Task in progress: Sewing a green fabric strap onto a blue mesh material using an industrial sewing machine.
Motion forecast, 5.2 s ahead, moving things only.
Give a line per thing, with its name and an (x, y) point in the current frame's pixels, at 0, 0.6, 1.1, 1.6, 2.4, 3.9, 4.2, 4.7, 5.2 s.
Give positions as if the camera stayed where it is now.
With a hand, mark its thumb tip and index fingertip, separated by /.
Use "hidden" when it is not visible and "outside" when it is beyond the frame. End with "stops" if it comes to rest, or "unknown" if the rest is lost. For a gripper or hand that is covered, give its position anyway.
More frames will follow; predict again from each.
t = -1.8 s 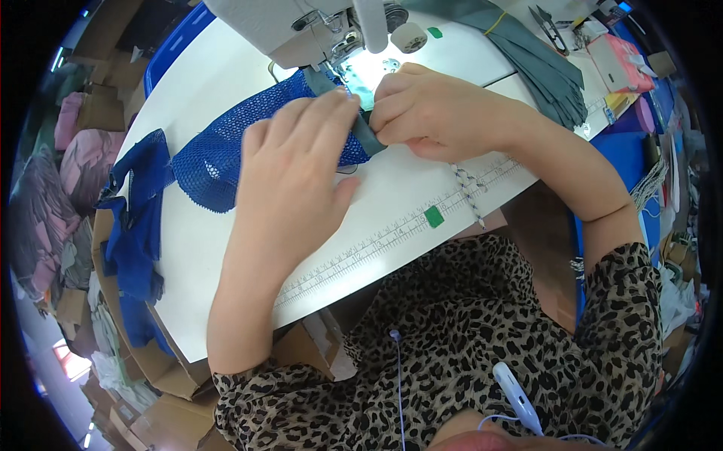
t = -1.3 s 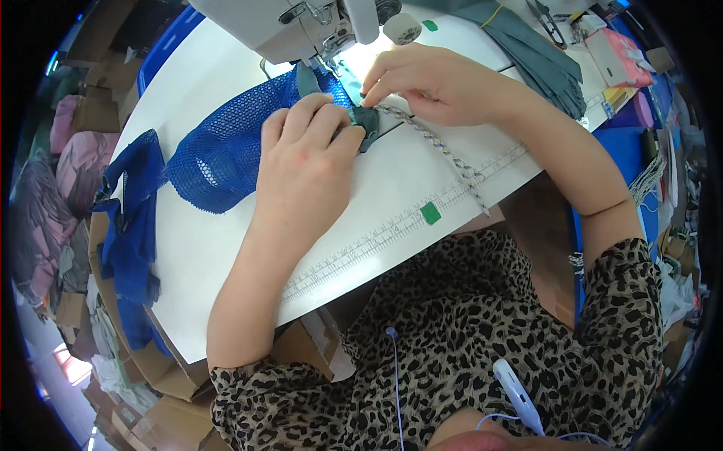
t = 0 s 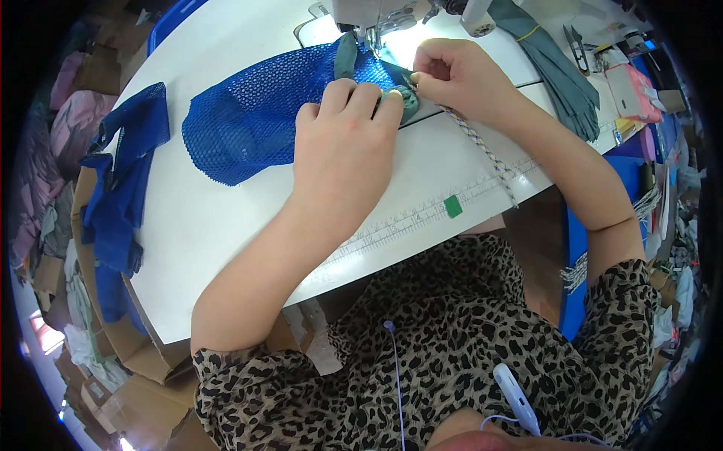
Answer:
blue mesh drawstring pouch with green trim: (273, 108) (277, 101) (277, 101) (278, 102) (277, 103) (284, 98) (284, 93) stops
right hand: (415, 87)/(427, 83) (413, 86)/(420, 85) (430, 86)/(402, 80) (442, 80)/(422, 83) (443, 82)/(422, 91) (445, 83)/(410, 85) (445, 86)/(409, 93) (437, 87)/(406, 95) (437, 77)/(418, 86)

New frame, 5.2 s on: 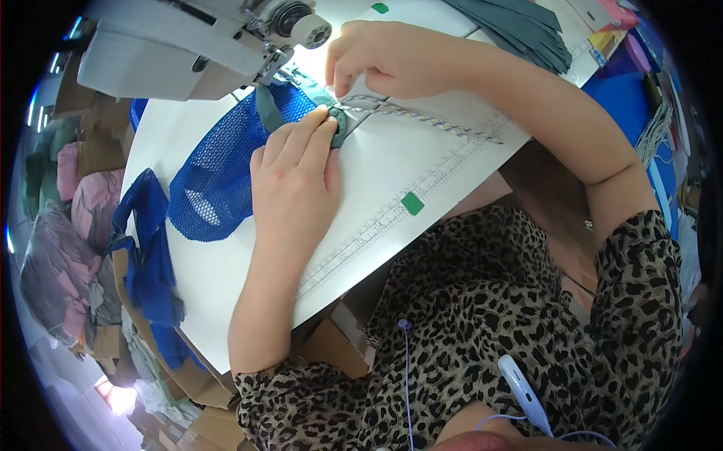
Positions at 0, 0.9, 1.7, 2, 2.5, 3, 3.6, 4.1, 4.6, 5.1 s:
blue mesh drawstring pouch with green trim: (232, 156) (234, 158) (225, 155) (222, 150) (230, 143) (227, 151) (215, 158) (217, 160) (220, 153) (229, 148)
left hand: (327, 152)/(329, 124) (329, 154)/(327, 125) (325, 140)/(322, 127) (294, 108)/(293, 110) (281, 107)/(282, 111) (281, 105)/(283, 107) (289, 101)/(293, 101) (291, 103)/(292, 100) (294, 103)/(290, 100) (299, 113)/(296, 110)
right hand: (363, 76)/(348, 93) (366, 83)/(338, 105) (361, 70)/(342, 75) (351, 76)/(334, 82) (346, 86)/(326, 89) (345, 108)/(339, 114) (352, 102)/(342, 110) (355, 98)/(339, 109) (361, 81)/(341, 93) (359, 85)/(340, 94)

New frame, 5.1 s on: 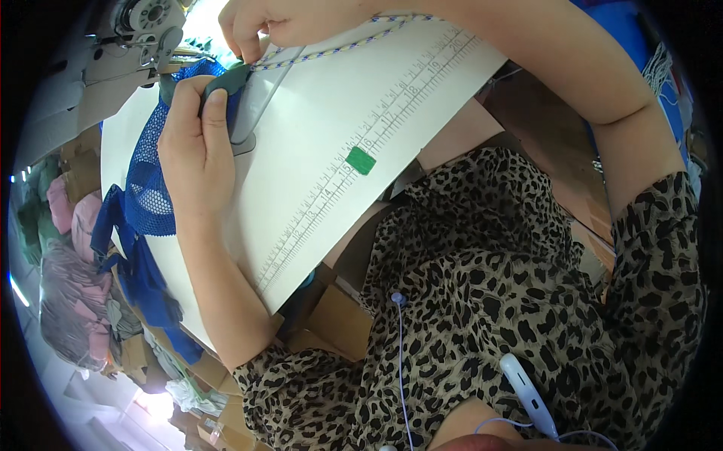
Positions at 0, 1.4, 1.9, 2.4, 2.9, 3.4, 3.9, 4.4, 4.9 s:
blue mesh drawstring pouch with green trim: (152, 152) (166, 159) (166, 163) (157, 158) (159, 153) (156, 154) stops
left hand: (220, 89)/(220, 86) (265, 124)/(258, 88) (267, 125)/(261, 92) (263, 112)/(250, 80) (258, 104)/(240, 73) (246, 104)/(233, 78) (239, 99)/(225, 70) (236, 98)/(224, 74) (242, 107)/(234, 79)
right hand: (278, 38)/(264, 54) (286, 39)/(267, 66) (288, 44)/(276, 66) (289, 36)/(262, 56) (274, 35)/(247, 50) (266, 35)/(239, 51) (263, 29)/(233, 48) (255, 27)/(235, 34) outside/(238, 5)

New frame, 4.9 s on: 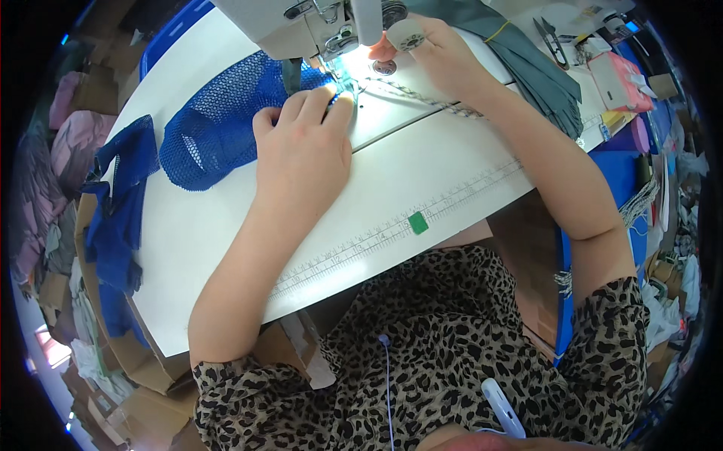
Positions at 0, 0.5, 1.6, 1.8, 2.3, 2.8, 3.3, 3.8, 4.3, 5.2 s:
blue mesh drawstring pouch with green trim: (235, 113) (233, 113) (231, 133) (214, 181) (269, 227) (314, 258) (315, 238) (289, 243) (282, 182) (286, 176)
left hand: (335, 132)/(345, 106) (336, 128)/(343, 100) (322, 163)/(323, 157) (278, 208)/(280, 200) (183, 200)/(204, 193) (257, 212)/(261, 202) (242, 220)/(243, 214) (223, 246)/(214, 231) (318, 256)/(290, 264) (301, 245)/(297, 250)
right hand: (388, 27)/(378, 49) (398, 35)/(384, 52) (385, 74)/(381, 71) (355, 134)/(333, 123) (281, 143)/(312, 143) (313, 187)/(325, 176) (344, 142)/(338, 152) (340, 187)/(335, 169) (383, 199)/(381, 197) (373, 209)/(374, 200)

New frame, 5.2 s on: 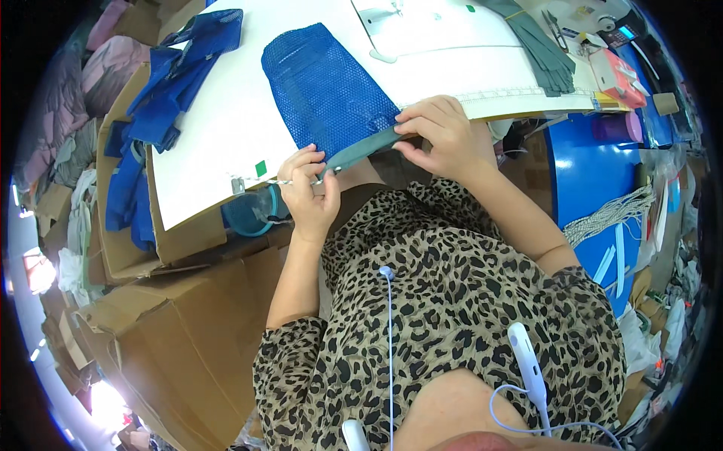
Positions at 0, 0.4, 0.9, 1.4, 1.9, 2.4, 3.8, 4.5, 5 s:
blue mesh drawstring pouch with green trim: (328, 96) (333, 98) (331, 102) (339, 99) (338, 100) (258, 114) (308, 112) (321, 105) (328, 105)
left hand: (323, 168)/(320, 168) (343, 163)/(335, 161) (313, 173)/(307, 179) (316, 172)/(310, 178) (312, 162)/(313, 141) (211, 163)/(203, 147) (281, 132)/(291, 137) (300, 122)/(309, 132) (301, 125)/(312, 136)
right hand: (400, 142)/(404, 131) (390, 137)/(382, 129) (398, 128)/(405, 129) (406, 135)/(414, 135) (384, 129)/(409, 119) (412, 104)/(412, 86) (345, 113)/(331, 107) (351, 123)/(349, 126) (358, 112)/(352, 123)

